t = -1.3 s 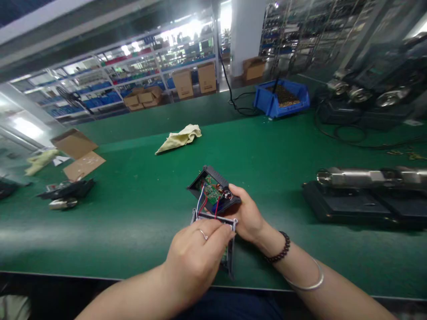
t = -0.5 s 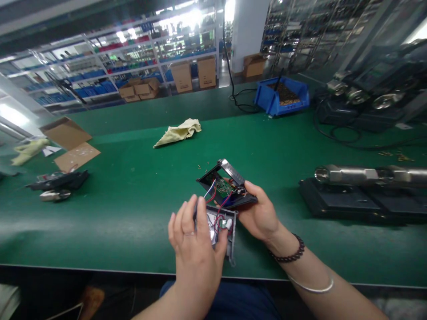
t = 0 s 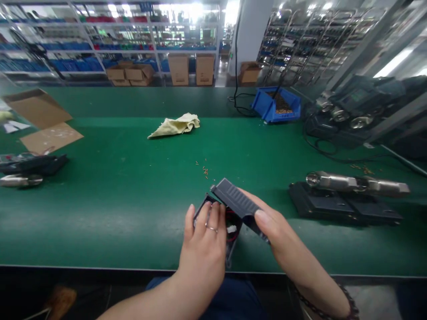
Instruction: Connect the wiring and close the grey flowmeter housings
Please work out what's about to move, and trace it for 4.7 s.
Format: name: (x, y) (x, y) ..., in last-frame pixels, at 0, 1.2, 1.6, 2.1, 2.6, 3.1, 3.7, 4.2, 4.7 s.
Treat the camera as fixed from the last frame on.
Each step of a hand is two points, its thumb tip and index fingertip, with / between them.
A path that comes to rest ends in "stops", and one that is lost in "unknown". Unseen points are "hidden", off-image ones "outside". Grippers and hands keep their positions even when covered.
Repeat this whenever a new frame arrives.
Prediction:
grey flowmeter cover with circuit board: (239, 206) (211, 230) (232, 198) (220, 194) (218, 195) (208, 193) (196, 196) stops
grey flowmeter base with steel pipe: (217, 228) (203, 242) (215, 235) (215, 233) (213, 237) (193, 212) (185, 218) (199, 232) (209, 243)
left hand: (220, 228)/(222, 208) (223, 243)/(180, 217) (223, 255)/(182, 220) (216, 255)/(189, 223) (210, 262)/(199, 211) (176, 227)/(191, 226) (176, 235)/(188, 226) (207, 249)/(207, 226) (207, 262)/(190, 208)
right hand: (253, 211)/(233, 189) (216, 257)/(217, 213) (252, 192)/(235, 195) (250, 196)/(223, 201) (226, 208)/(220, 202) (217, 212)/(210, 205) (210, 226)/(204, 217) (212, 240)/(200, 238) (211, 246)/(202, 248)

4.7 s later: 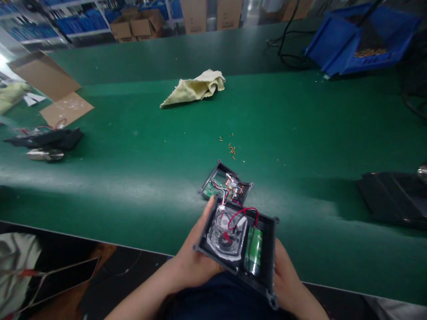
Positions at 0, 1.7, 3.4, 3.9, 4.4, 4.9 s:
grey flowmeter cover with circuit board: (226, 187) (237, 212) (258, 206) (259, 206) (257, 207) (253, 200)
grey flowmeter base with steel pipe: (238, 242) (244, 278) hidden (223, 265) (233, 265) (245, 255)
left hand: (235, 262)/(212, 195) (220, 313)/(220, 238) unknown
right hand: (242, 250)/(228, 245) (276, 213)/(270, 203) (278, 213)/(265, 191) (275, 218)/(265, 190) (273, 215)/(262, 190) (271, 209)/(262, 187)

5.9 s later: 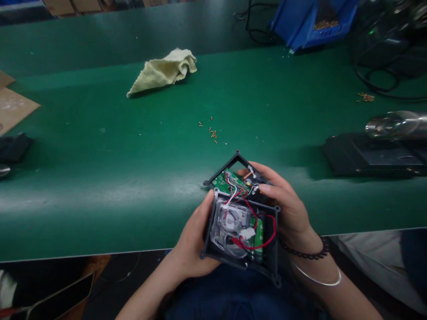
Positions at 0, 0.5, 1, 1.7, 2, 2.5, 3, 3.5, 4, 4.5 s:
grey flowmeter cover with circuit board: (236, 180) (234, 181) (236, 176) (237, 173) (237, 169) stops
grey flowmeter base with steel pipe: (242, 232) (237, 235) (218, 226) (220, 219) (231, 210) (235, 209) (233, 210) stops
left hand: (228, 249)/(209, 194) (230, 248)/(206, 191) (219, 240)/(189, 184) (226, 242)/(190, 181) (236, 231)/(199, 178) (239, 235)/(202, 177) (237, 230)/(201, 177) stops
right hand: (257, 186)/(247, 167) (258, 188)/(247, 167) (258, 191)/(248, 165) (259, 185)/(248, 164) (257, 179)/(247, 162) stops

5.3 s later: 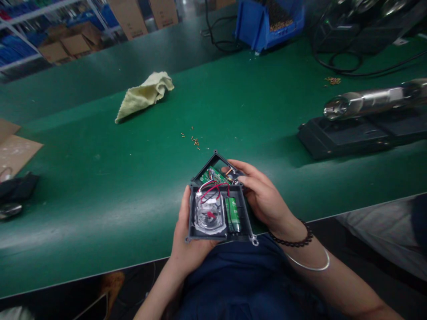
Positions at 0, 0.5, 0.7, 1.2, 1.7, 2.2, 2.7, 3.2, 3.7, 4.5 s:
grey flowmeter cover with circuit board: (218, 172) (217, 176) (217, 177) (217, 176) (218, 176) (219, 177) (227, 179) (231, 183) stops
grey flowmeter base with steel pipe: (219, 213) (220, 220) (220, 222) (220, 222) (220, 223) (220, 224) (221, 234) (223, 253) (224, 250) (225, 249)
left hand: (224, 230)/(187, 186) (220, 236)/(186, 189) (219, 238)/(185, 191) (219, 236)/(186, 190) (220, 239)/(185, 192) (220, 240)/(186, 192) (220, 253)/(187, 198) (187, 224)/(193, 209) (198, 222)/(189, 201) (204, 220)/(187, 197)
right hand: (236, 178)/(228, 164) (236, 180)/(228, 165) (235, 181)/(227, 165) (236, 181)/(227, 166) (237, 182)/(229, 165) (237, 182)/(229, 166) (248, 168)/(237, 161) (265, 163)/(244, 164) (270, 165)/(249, 163) (265, 162)/(244, 163)

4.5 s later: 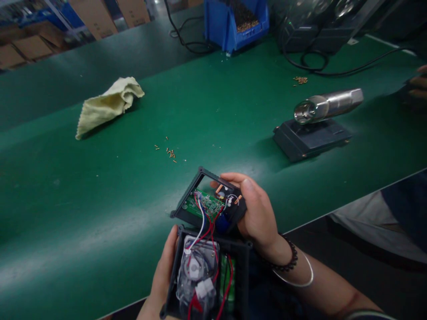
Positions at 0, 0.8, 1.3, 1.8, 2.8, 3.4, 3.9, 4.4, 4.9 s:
grey flowmeter cover with circuit board: (208, 202) (209, 203) (218, 202) (212, 197) (202, 208) stops
grey flowmeter base with steel pipe: (210, 277) (208, 278) (211, 280) (211, 271) (210, 255) (212, 255) (218, 275) (218, 284) (221, 268)
left hand: (183, 248)/(167, 219) (180, 254)/(172, 223) (179, 253)/(177, 223) (202, 276)/(174, 223) (211, 270)/(172, 222) (210, 271)/(173, 219) (201, 285)/(183, 239) (199, 289)/(182, 248) (204, 277)/(181, 236)
right hand: (240, 178)/(221, 178) (243, 182)/(222, 180) (249, 176)/(232, 177) (237, 176)/(223, 177) (211, 238)/(196, 226) (250, 201)/(253, 196) (241, 215)/(235, 215) (242, 221)/(235, 226) (244, 219)/(236, 219)

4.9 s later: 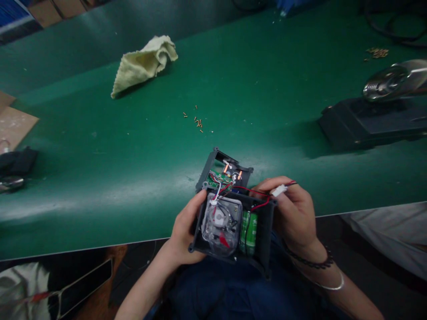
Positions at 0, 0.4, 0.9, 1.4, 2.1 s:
grey flowmeter base with steel pipe: (235, 228) (234, 225) (216, 206) (182, 200) (181, 197)
left hand: (216, 234)/(201, 195) (216, 232)/(199, 192) (216, 226)/(186, 175) (181, 219)/(190, 195) (177, 219)/(188, 194)
right hand: (268, 191)/(258, 191) (268, 189)/(258, 190) (259, 198)/(252, 186) (254, 197)/(249, 189) (249, 194)/(243, 188)

